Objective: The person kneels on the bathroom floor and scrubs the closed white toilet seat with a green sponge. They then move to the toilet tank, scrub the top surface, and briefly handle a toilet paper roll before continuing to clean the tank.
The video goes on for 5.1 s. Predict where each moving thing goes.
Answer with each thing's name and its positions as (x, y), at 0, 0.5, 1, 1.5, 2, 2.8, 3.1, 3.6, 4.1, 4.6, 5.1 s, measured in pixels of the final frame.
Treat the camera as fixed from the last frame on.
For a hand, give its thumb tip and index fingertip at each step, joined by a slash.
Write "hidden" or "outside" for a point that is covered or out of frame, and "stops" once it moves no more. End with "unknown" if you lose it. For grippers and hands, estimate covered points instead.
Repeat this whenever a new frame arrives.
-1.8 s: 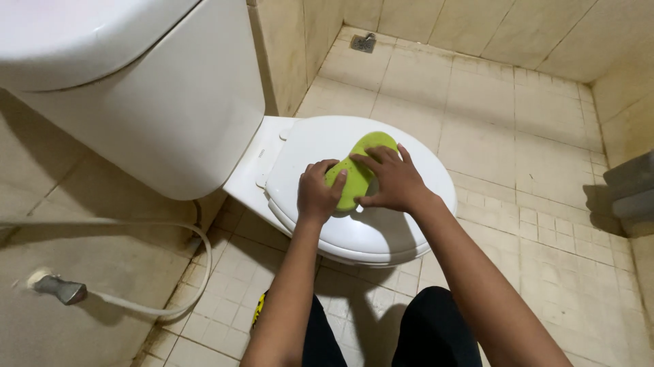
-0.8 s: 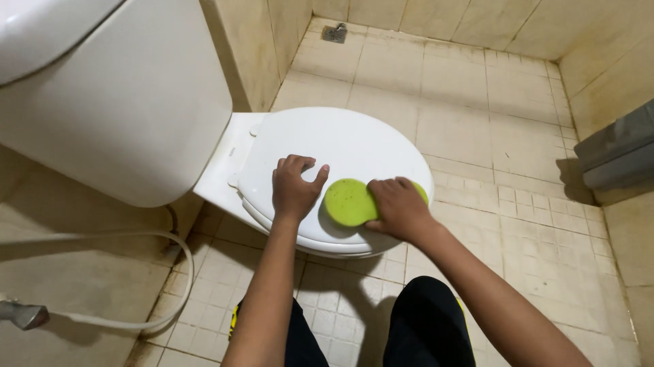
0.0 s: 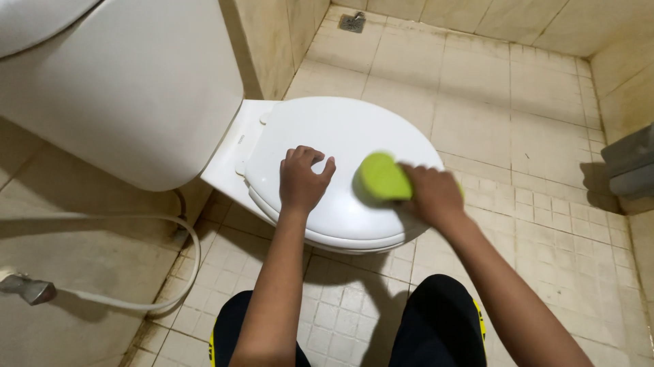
green sponge: (409, 183) (402, 228) (397, 221) (408, 177) (386, 220) (393, 162) (382, 192) (382, 159) stops
right hand: (390, 208)/(396, 165) (389, 242)/(392, 209) (387, 254)/(391, 200) (385, 193)/(400, 159) (375, 238)/(369, 198) (371, 178)/(385, 145) (365, 211)/(369, 172) (361, 176)/(377, 141) stops

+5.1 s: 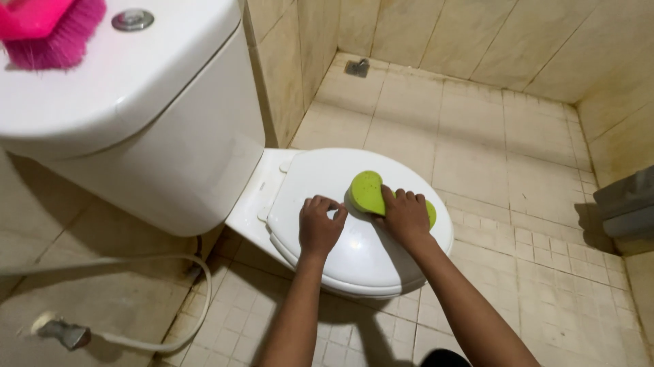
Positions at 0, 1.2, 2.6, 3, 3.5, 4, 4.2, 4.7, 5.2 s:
green sponge: (391, 202) (391, 208) (394, 173) (394, 221) (402, 213) (404, 216) (392, 238) (401, 213) (396, 207)
right hand: (374, 220)/(384, 187) (373, 225)/(383, 191) (373, 185)/(392, 161) (377, 241)/(387, 205) (384, 229)/(398, 197) (384, 232)/(395, 200) (377, 258)/(386, 222) (379, 230)/(390, 197) (376, 224)/(390, 194)

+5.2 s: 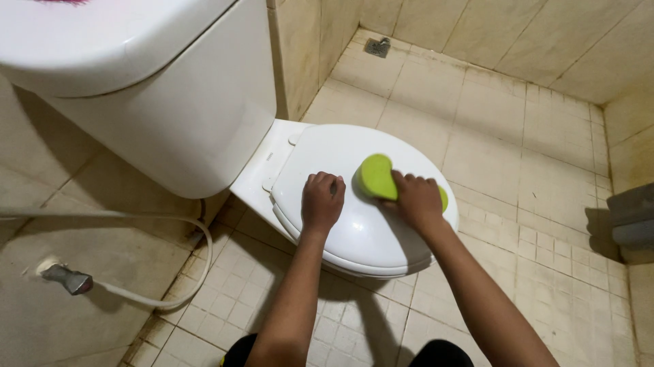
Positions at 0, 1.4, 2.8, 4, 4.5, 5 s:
green sponge: (402, 188) (392, 137) (407, 225) (398, 188) (397, 186) (393, 175)
right hand: (379, 203)/(397, 174) (368, 147)/(389, 127) (387, 245)/(394, 209) (374, 200)/(392, 172) (372, 196)/(393, 169) (369, 184)/(388, 158)

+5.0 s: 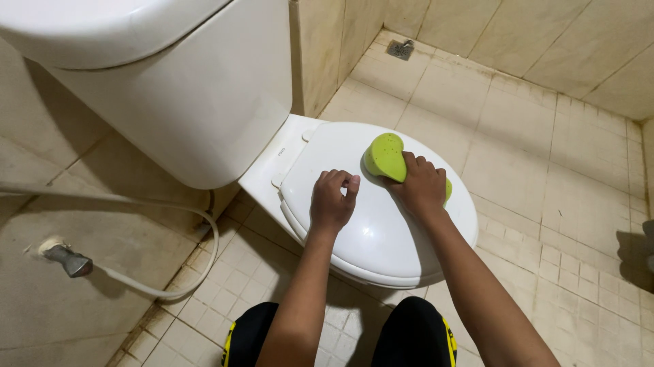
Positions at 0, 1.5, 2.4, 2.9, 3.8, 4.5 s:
green sponge: (408, 172) (396, 146) (371, 187) (359, 190) (339, 134) (347, 224)
left hand: (360, 175)/(352, 186) (360, 178)/(350, 188) (361, 200)/(357, 174) (366, 207)/(371, 172) (352, 139)/(340, 109) (358, 241)/(348, 205)
right hand: (381, 181)/(403, 155) (373, 155)/(393, 133) (378, 212)/(415, 169) (379, 222)/(411, 173) (376, 221)/(387, 184) (391, 204)/(394, 179)

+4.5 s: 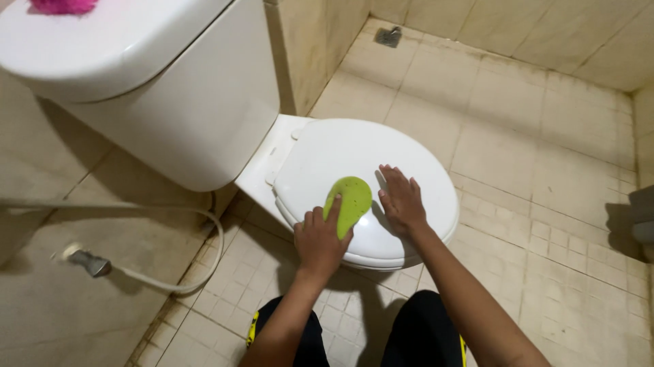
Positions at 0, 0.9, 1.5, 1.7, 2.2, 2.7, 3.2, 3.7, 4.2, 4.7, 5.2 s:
green sponge: (338, 213) (334, 209) (323, 161) (332, 178) (319, 166) (310, 143) (308, 130) (318, 142) (320, 136) (322, 129) (323, 130)
left hand: (350, 230)/(338, 196) (343, 223)/(334, 187) (335, 175)/(324, 144) (342, 192)/(329, 160) (331, 179)/(317, 148) (321, 152)/(304, 125) (320, 142)/(304, 114) (328, 158)/(315, 125) (331, 153)/(316, 117) (332, 145)/(315, 110) (334, 148)/(318, 115)
right hand: (380, 192)/(382, 168) (382, 190)/(379, 174) (381, 190)/(378, 174) (381, 189)/(378, 173) (382, 192)/(379, 175) (383, 193)/(381, 176) (383, 193)/(380, 175) (384, 190)/(381, 175) (382, 180)/(383, 167) (386, 179)/(386, 162) (388, 180)/(388, 163)

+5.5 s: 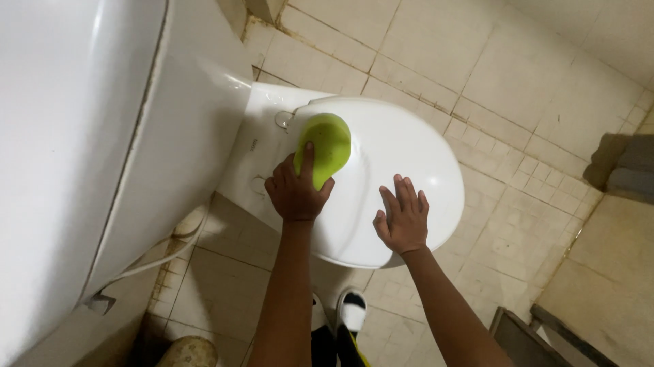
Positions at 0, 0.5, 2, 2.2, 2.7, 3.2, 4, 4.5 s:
green sponge: (316, 158) (318, 160) (326, 218) (330, 236) (144, 240) (73, 207) (131, 197) (138, 229)
left hand: (325, 176)/(308, 145) (326, 176)/(309, 145) (314, 244)/(316, 199) (320, 278)/(308, 221) (100, 348)/outside (29, 311)/outside outside (152, 301)/(106, 259)
right hand: (381, 212)/(384, 189) (380, 215)/(383, 192) (340, 244)/(343, 204) (342, 260)/(349, 215) (217, 316)/(209, 218) (136, 295)/(138, 208) (195, 263)/(130, 198) (214, 299)/(147, 239)

